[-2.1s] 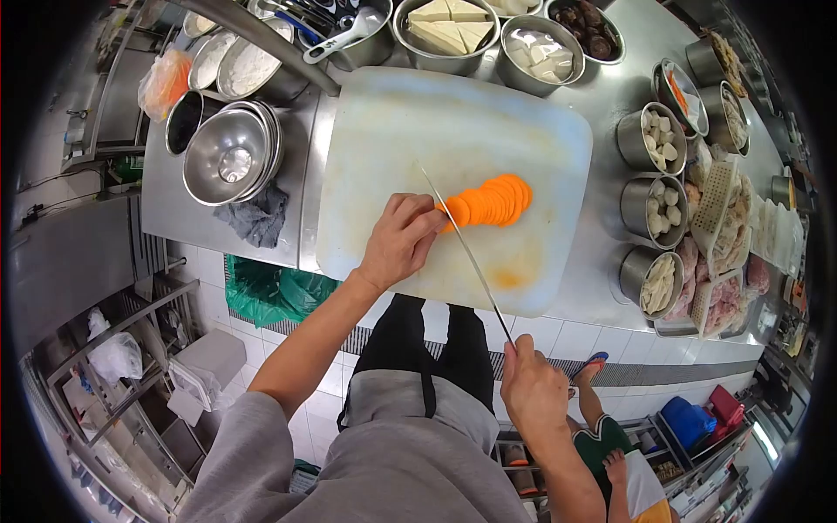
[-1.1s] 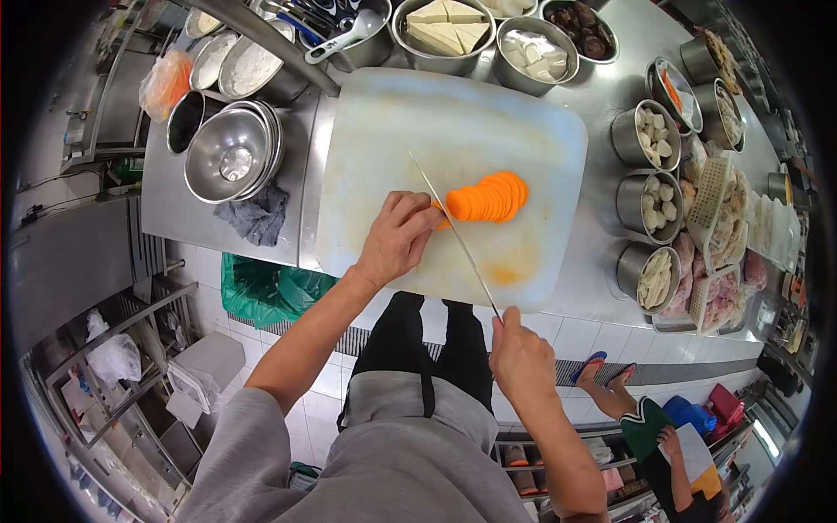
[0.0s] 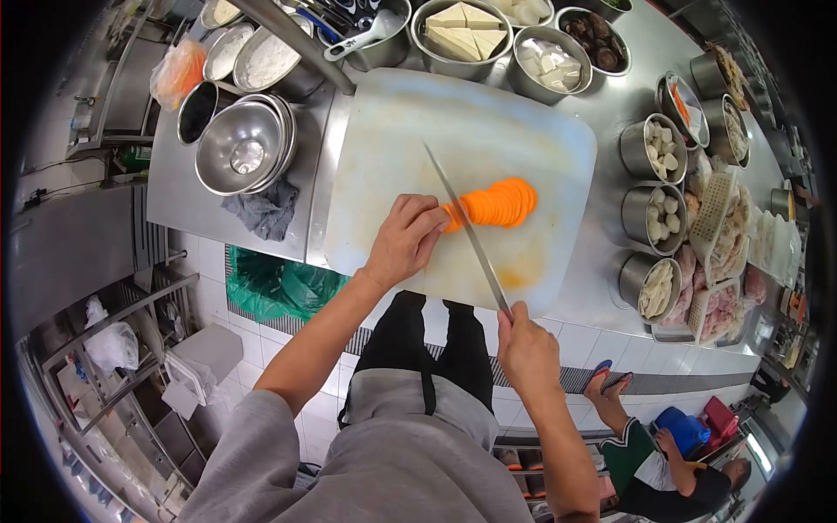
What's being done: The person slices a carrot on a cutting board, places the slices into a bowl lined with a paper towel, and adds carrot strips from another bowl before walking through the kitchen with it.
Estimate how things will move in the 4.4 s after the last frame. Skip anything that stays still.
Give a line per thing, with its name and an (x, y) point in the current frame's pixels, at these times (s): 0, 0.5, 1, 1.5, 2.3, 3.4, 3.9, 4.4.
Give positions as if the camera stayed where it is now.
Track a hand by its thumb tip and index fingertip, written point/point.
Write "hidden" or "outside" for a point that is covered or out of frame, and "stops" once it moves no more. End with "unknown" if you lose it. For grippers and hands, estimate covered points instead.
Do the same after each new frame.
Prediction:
chef's knife with yellow handle: (480, 255) (475, 252) (476, 270) (467, 248) (480, 276) (476, 272) (466, 253) (477, 274)
right hand: (499, 317)/(513, 321) (491, 300)/(504, 305) (496, 339)/(509, 345) (486, 307)/(498, 309) (503, 346)/(516, 353) (501, 341)/(515, 349) (486, 308)/(500, 314) (502, 342)/(516, 351)

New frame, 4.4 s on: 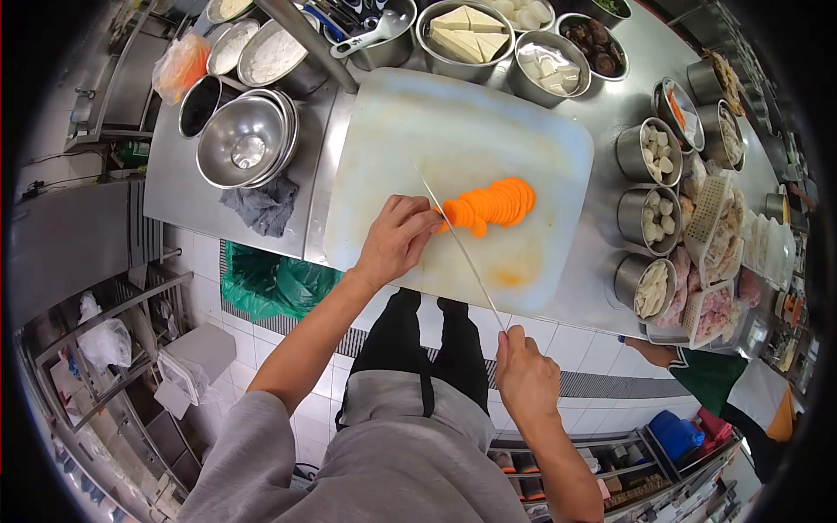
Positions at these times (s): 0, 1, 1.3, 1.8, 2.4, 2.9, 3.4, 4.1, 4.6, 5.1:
chef's knife with yellow handle: (476, 272) (467, 264) (463, 257) (461, 253) (460, 252) (460, 260) (464, 270) stops
left hand: (431, 225)/(438, 217) (430, 228)/(436, 219) (426, 229)/(432, 218) (426, 230)/(430, 221) (425, 231)/(428, 220) (426, 230)/(431, 219) (423, 230)/(426, 221) stops
right hand: (500, 340)/(514, 348) (489, 326)/(503, 334) (485, 317)/(498, 325) (481, 309)/(494, 315) (482, 308)/(495, 313) (484, 320)/(496, 326) (493, 335)/(507, 340) stops

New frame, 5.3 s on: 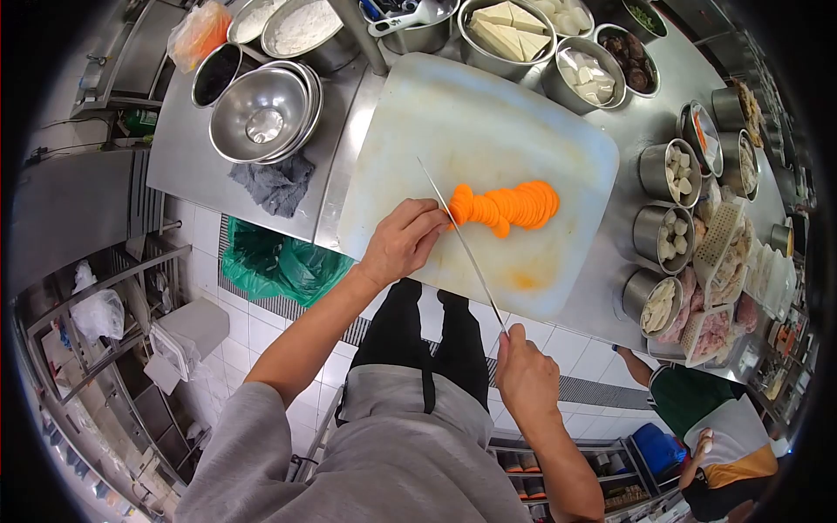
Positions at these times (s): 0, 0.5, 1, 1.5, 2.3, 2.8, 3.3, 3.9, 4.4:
chef's knife with yellow handle: (476, 269) (473, 266) (471, 260) (468, 257) (471, 273) (465, 261) (466, 250) (474, 282) (467, 265)
right hand: (502, 339)/(513, 346) (496, 335)/(508, 340) (495, 320)/(506, 325) (488, 309)/(500, 313) (496, 338)/(509, 345) (482, 314)/(495, 317) (485, 312)/(497, 315) (499, 348)/(511, 355) (488, 329)/(500, 334)

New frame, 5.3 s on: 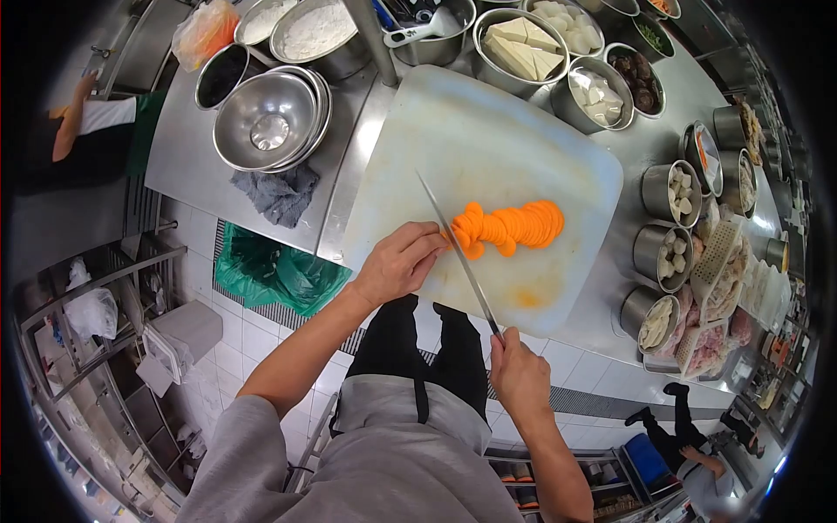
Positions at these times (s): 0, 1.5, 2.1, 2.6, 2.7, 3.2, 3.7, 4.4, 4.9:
chef's knife with yellow handle: (473, 281) (475, 289) (477, 297) (468, 280) (466, 278) (473, 271) (472, 279) (456, 278) (451, 288)
peeled carrot piece: (446, 238) (443, 239) (442, 239) (443, 240) (443, 240) (444, 241) (445, 240) (402, 236) (399, 240)
left hand: (436, 249)/(442, 241) (432, 254)/(444, 243) (433, 251)/(441, 243) (432, 251)/(442, 243) (432, 251)/(441, 243) (431, 252)/(439, 244) (435, 253)/(443, 244) (398, 236)/(396, 229) (398, 251)/(398, 229)
right hand: (493, 341)/(505, 347) (498, 351)/(511, 357) (501, 360)/(514, 367) (490, 343)/(503, 348) (488, 338)/(500, 343) (490, 324)/(502, 329) (494, 338)/(507, 342) (470, 327)/(483, 332) (462, 334)/(474, 342)

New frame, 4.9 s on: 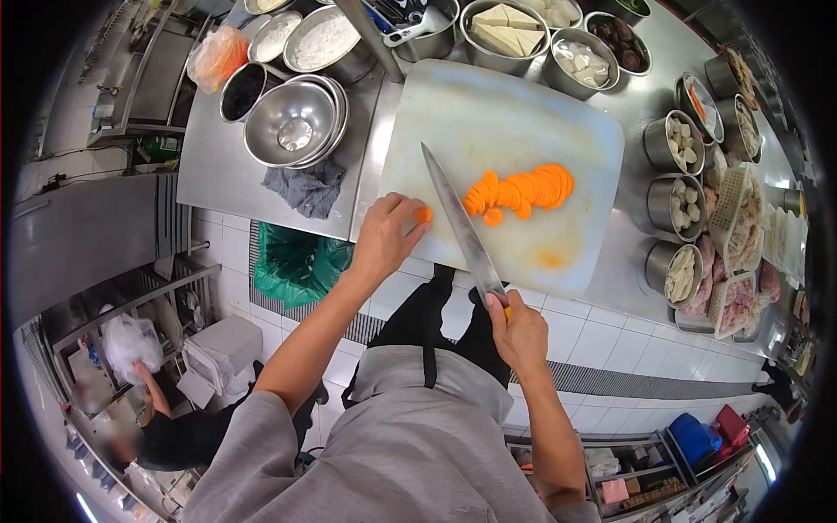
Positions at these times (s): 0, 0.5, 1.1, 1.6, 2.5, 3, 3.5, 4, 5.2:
chef's knife with yellow handle: (476, 255) (458, 270) (458, 272) (451, 262) (443, 255) (442, 257) (440, 252) (440, 251) (437, 238)
left hand: (422, 225)/(421, 204) (423, 261)/(419, 218) (419, 260)/(420, 221) (419, 258)/(420, 221) (410, 257)/(414, 223) (412, 258)/(414, 223) (413, 259)/(413, 224) (413, 260)/(412, 224) (409, 253)/(411, 228)
right hand: (491, 297)/(504, 306) (471, 306)/(482, 321) (469, 305)/(479, 323) (458, 296)/(465, 308) (445, 286)/(449, 304) (444, 289)/(448, 303) (441, 285)/(448, 300) (439, 282)/(451, 297) (436, 274)/(453, 287)

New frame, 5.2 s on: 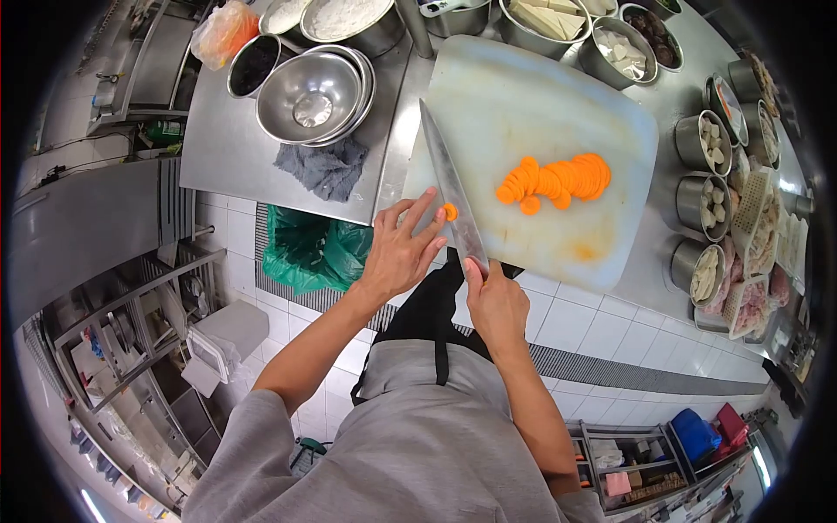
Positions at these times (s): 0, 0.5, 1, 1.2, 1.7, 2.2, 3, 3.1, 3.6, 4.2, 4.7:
chef's knife with yellow handle: (464, 225) (452, 224) (540, 201) (576, 150) (532, 116) stops
peeled carrot piece: (449, 212) (450, 211) (500, 199) hidden hidden hidden hidden hidden hidden hidden hidden
steel bowl of carrot strips on paper towel: (728, 111) (728, 111) (728, 111) (728, 111) (728, 111) (718, 103) (522, 151) (486, 141) (487, 64) stops
steel bowl of carrot rounds on paper towel: hidden hidden hidden hidden hidden (703, 98) (517, 164) (475, 169) (437, 174) (428, 148) (430, 148)
left hand: (440, 241)/(443, 214) (442, 229)/(439, 212) (490, 215)/(490, 199) (506, 214)/(499, 198) (503, 212)/(494, 193) (503, 207)/(491, 190) (479, 190)/(462, 173) (442, 195)/(423, 182) (405, 201)/(389, 195) (390, 179)/(377, 180) (386, 176)/(375, 176)
right hand: (468, 264)/(483, 277) (474, 271)/(487, 279) (563, 257)/(576, 264) (606, 197)/(627, 188) (741, 118)/(741, 128) (730, 127)/(734, 129) (567, 112)/(568, 94) (527, 100)/(530, 86) (530, 59)/(550, 59) (468, 174)/(479, 167) (476, 174)/(483, 174)

